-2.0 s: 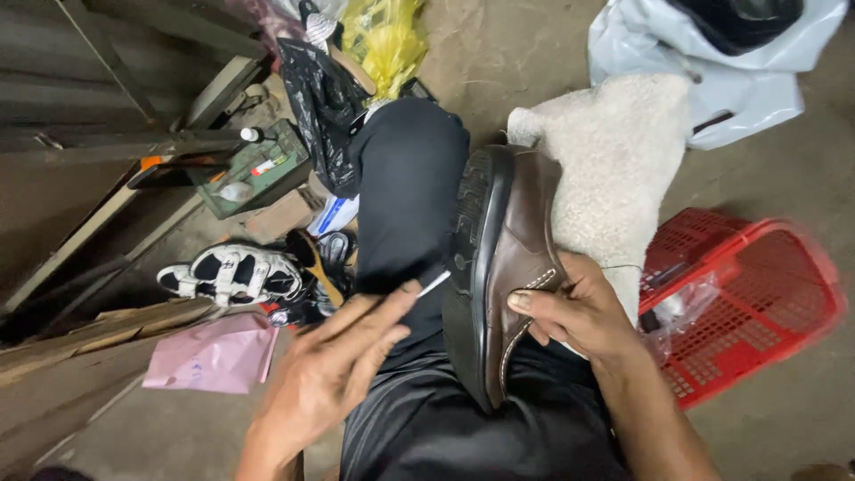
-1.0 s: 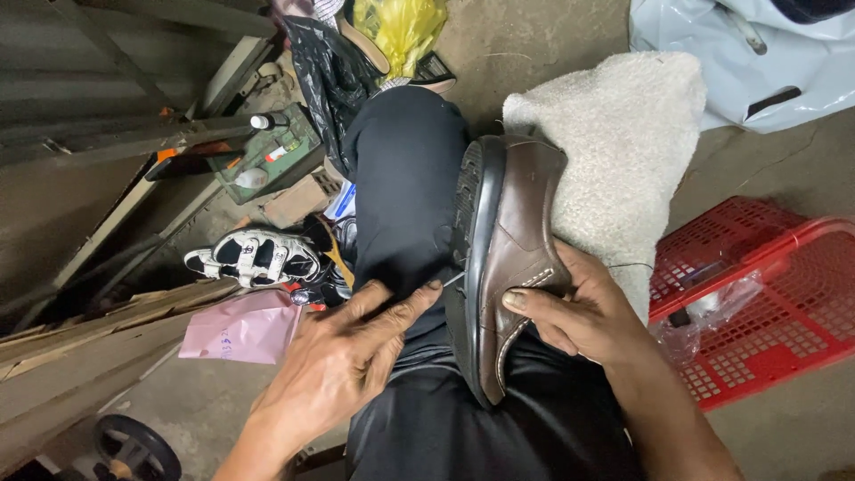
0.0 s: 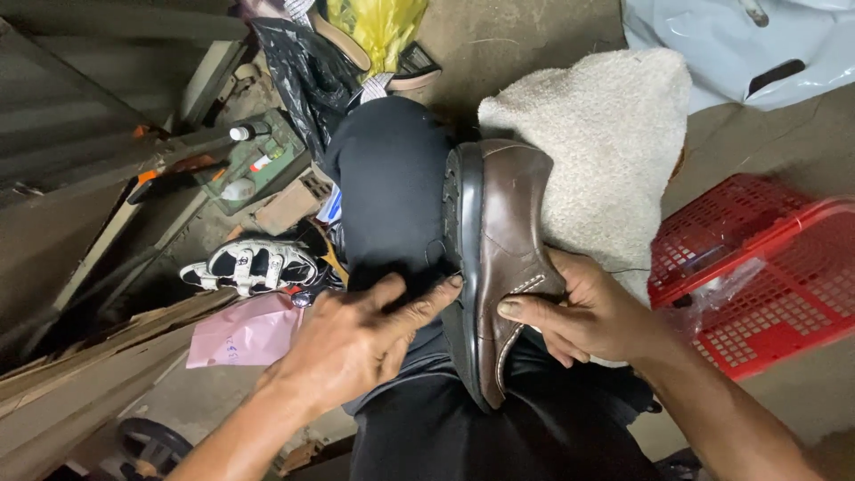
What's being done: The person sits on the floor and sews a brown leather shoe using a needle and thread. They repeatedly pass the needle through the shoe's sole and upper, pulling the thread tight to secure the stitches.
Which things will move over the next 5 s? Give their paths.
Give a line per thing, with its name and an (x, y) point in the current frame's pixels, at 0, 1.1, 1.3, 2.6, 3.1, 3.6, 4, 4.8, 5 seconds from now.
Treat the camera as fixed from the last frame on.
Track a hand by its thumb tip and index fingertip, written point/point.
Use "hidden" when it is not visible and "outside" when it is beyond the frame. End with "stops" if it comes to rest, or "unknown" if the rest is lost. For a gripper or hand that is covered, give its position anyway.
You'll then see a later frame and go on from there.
brown leather shoe: (500, 265) (498, 258) (488, 267) (489, 281) (492, 295) (497, 290) (494, 295) (493, 281) (469, 281)
sewing awl needle: (453, 277) (453, 269) (443, 272) (414, 310) (434, 301) (445, 295) (442, 291) (406, 282) (366, 292)
thin dark thread: (434, 251) hidden hidden hidden hidden hidden hidden hidden (405, 278)
left hand: (382, 339)/(453, 285) (417, 307)/(453, 277) (411, 305)/(440, 282) (391, 322)/(416, 316) (408, 312)/(439, 311) (421, 318)/(444, 307) (417, 319)/(439, 304) (436, 325)/(384, 287) (394, 323)/(352, 298)
right hand: (509, 312)/(488, 288) (501, 309)/(482, 265) (561, 292)/(547, 247) (515, 270)/(495, 264) (499, 295)/(494, 293) (511, 301)/(510, 296) (530, 298)/(497, 278) (533, 257)/(487, 239) (521, 257)/(499, 254)

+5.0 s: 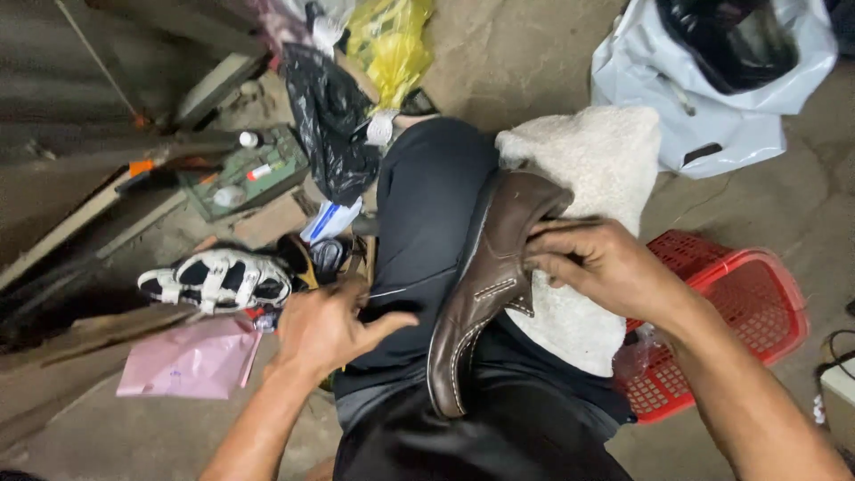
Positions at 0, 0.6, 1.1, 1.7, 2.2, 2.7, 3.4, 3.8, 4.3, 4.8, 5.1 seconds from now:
brown leather shoe: (490, 281) (491, 280) (512, 289) (511, 292) (518, 294) (538, 314) (521, 308) (551, 306) (531, 298) (516, 297) (511, 296)
sewing awl needle: (379, 294) (427, 328) (438, 355) (433, 372) (453, 326) (437, 320) (430, 329) (469, 322) (366, 323) hidden hidden
thin dark thread: (427, 278) (575, 240) (615, 267) (627, 277) (460, 287) (491, 302) (471, 306) (493, 289) (443, 305) (412, 296) (416, 295)
left hand: (409, 323)/(361, 301) (458, 363)/(432, 316) (469, 362)/(455, 325) (469, 359)/(445, 379) (437, 308)/(428, 309) (453, 321)/(468, 319) (439, 324)/(428, 335) (474, 317)/(472, 278) (353, 350)/(358, 352) (177, 384)/(145, 414) (247, 326)/(229, 308)
right hand: (539, 260)/(519, 257) (610, 249)/(618, 256) (506, 263)/(505, 266) (512, 246)/(512, 248) (544, 248)/(533, 244) (561, 241)/(554, 262) (549, 254)/(531, 246) (580, 268)/(565, 256) (548, 249)/(537, 259) (526, 256)/(514, 244) (542, 284)/(546, 288)

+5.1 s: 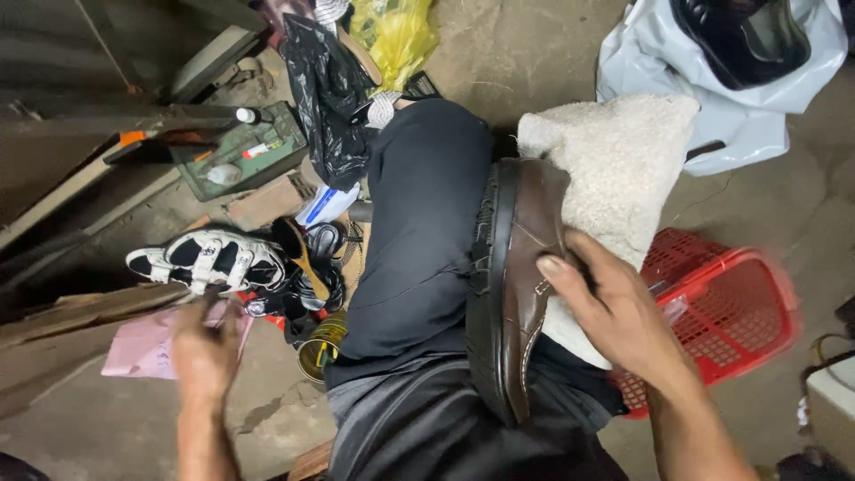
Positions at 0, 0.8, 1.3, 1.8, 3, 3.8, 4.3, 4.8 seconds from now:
brown leather shoe: (514, 281) (514, 268) (517, 261) (516, 261) (563, 301) (540, 274) (535, 277) (533, 278)
sewing awl needle: hidden (461, 315) (449, 298) (455, 300) (510, 327) (502, 325) (488, 309) (480, 297)
thin dark thread: (414, 281) (593, 248) (619, 254) (612, 249) hidden hidden (609, 269) (609, 269)
left hand: (240, 307)/(221, 287) (456, 313)/(447, 237) (440, 300)/(470, 265) (451, 304)/(475, 267) (458, 376)/(484, 321) (434, 364)/(482, 329) (423, 356)/(477, 310) (427, 332)/(469, 301)
right hand: (548, 267)/(550, 274) (706, 188)/(704, 223) (832, 193)/(832, 225) (791, 183)/(784, 214) (592, 316)/(591, 308) (564, 301)/(544, 286) (545, 302)/(531, 294) (526, 320)/(518, 286)

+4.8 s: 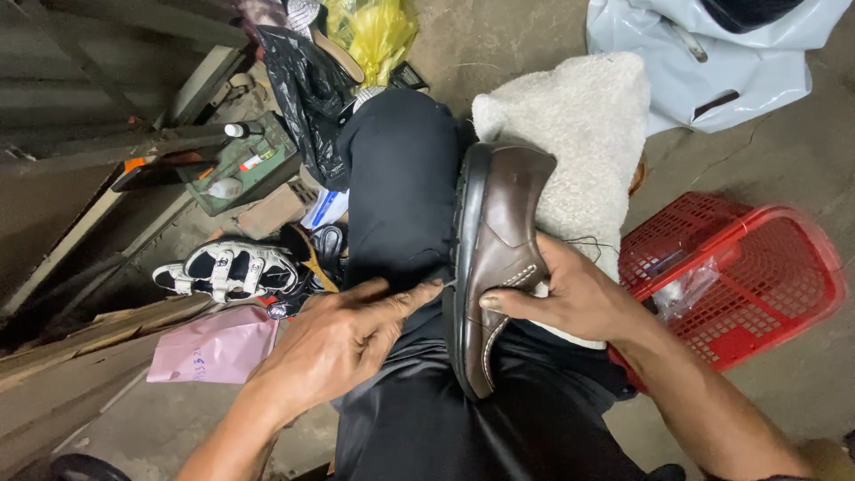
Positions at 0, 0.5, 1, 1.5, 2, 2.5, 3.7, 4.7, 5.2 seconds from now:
brown leather shoe: (497, 261) (493, 241) (492, 232) (482, 258) (492, 242) (490, 246) (455, 253) (477, 257) (476, 263)
sewing awl needle: (446, 285) (449, 272) (455, 267) (434, 277) (449, 268) (449, 267) (412, 264) (425, 272) (432, 269)
thin dark thread: (590, 244) (590, 244) (590, 244) (590, 244) (590, 244) (590, 244) (527, 256) hidden hidden
left hand: (393, 323)/(436, 289) (401, 310)/(446, 276) (403, 306)/(449, 262) (395, 303)/(431, 277) (407, 299)/(446, 270) (417, 296)/(450, 275) (393, 280)/(412, 262) (404, 291)/(429, 272) (406, 296)/(428, 267)
right hand: (490, 304)/(484, 270) (482, 289)/(476, 265) (481, 281)/(477, 254) (472, 301)/(468, 274) (475, 288)/(473, 260) (476, 286)/(477, 261) (561, 290)/(550, 276) (510, 216)/(502, 198) (495, 247)/(480, 257)

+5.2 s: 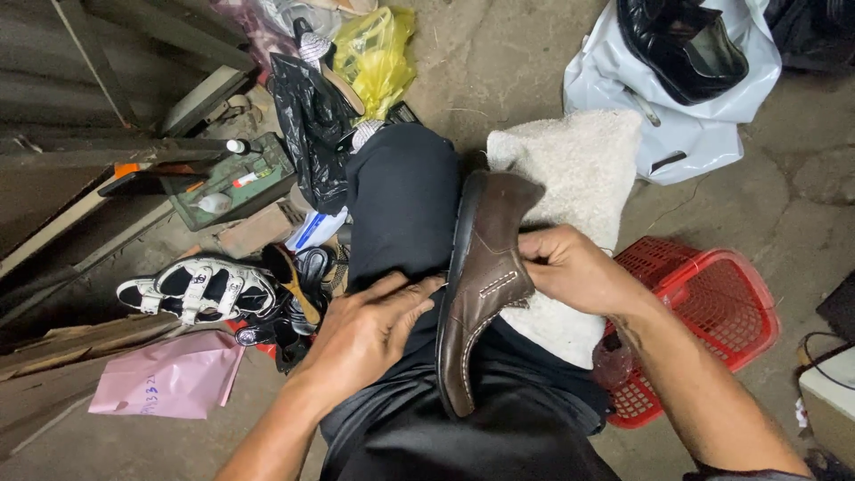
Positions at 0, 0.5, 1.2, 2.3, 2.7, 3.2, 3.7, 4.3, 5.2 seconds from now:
brown leather shoe: (482, 281) (483, 290) (492, 269) (497, 263) (479, 257) (482, 252) (489, 267) (487, 282) (482, 266)
sewing awl needle: (442, 285) (439, 292) (442, 283) (438, 281) (374, 312) (437, 346) (406, 321) (387, 326) (360, 333)
thin dark thread: hidden hidden hidden hidden hidden hidden (451, 279) (449, 273) (556, 251)
left hand: (415, 310)/(438, 283) (401, 325)/(438, 289) (441, 309)/(448, 287) (451, 305)/(421, 295) (388, 330)/(358, 322) (472, 351)/(443, 316) (415, 314)/(414, 302) (404, 359)/(375, 401) (360, 318)/(338, 346)
right hand: (501, 266)/(486, 275) (499, 300)/(487, 295) (529, 270)/(517, 259) (532, 261)/(514, 248) (516, 258)/(496, 246) (538, 248)/(522, 233) (501, 251)/(494, 240) (496, 243)/(493, 235) (674, 249)/(649, 271)

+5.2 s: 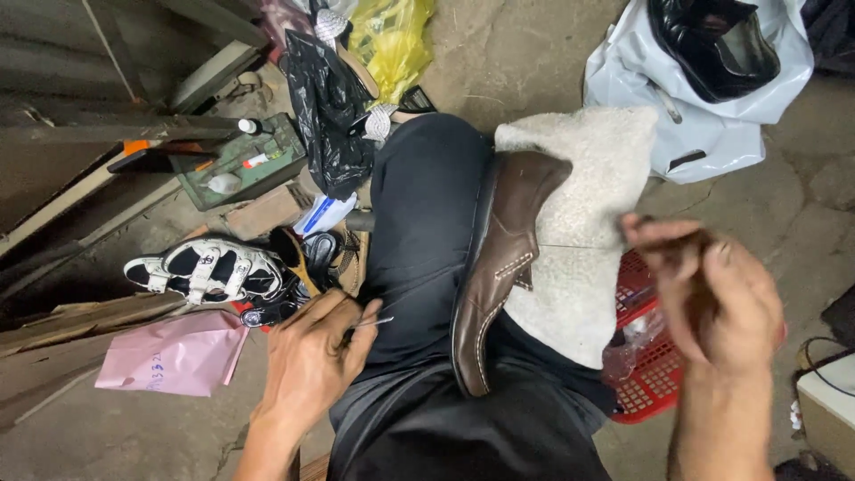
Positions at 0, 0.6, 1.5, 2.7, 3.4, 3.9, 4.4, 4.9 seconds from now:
brown leather shoe: (502, 261) (507, 242) (503, 257) (507, 292) (520, 288) (531, 275) (519, 283) (523, 308)
sewing awl needle: (374, 322) (447, 301) (446, 339) hidden (442, 336) (464, 347) (448, 335) (481, 401)
thin dark thread: (577, 247) (586, 237) (597, 211) (433, 294) (594, 266) (608, 277) (587, 256) hidden
left hand: (375, 307)/(352, 335) (451, 269)/(437, 267) (452, 295)/(423, 327) (200, 369)/(183, 390) (437, 322)/(459, 292) (466, 323)/(498, 287) (480, 337)/(467, 279) (506, 410)/(478, 307)
right hand: (705, 252)/(677, 273) (767, 145)/(770, 145) (507, 221)/(499, 202) (549, 312)/(546, 264) (689, 217)/(679, 243) (714, 204)/(715, 223) (652, 241)/(630, 236) (536, 319)/(521, 294)

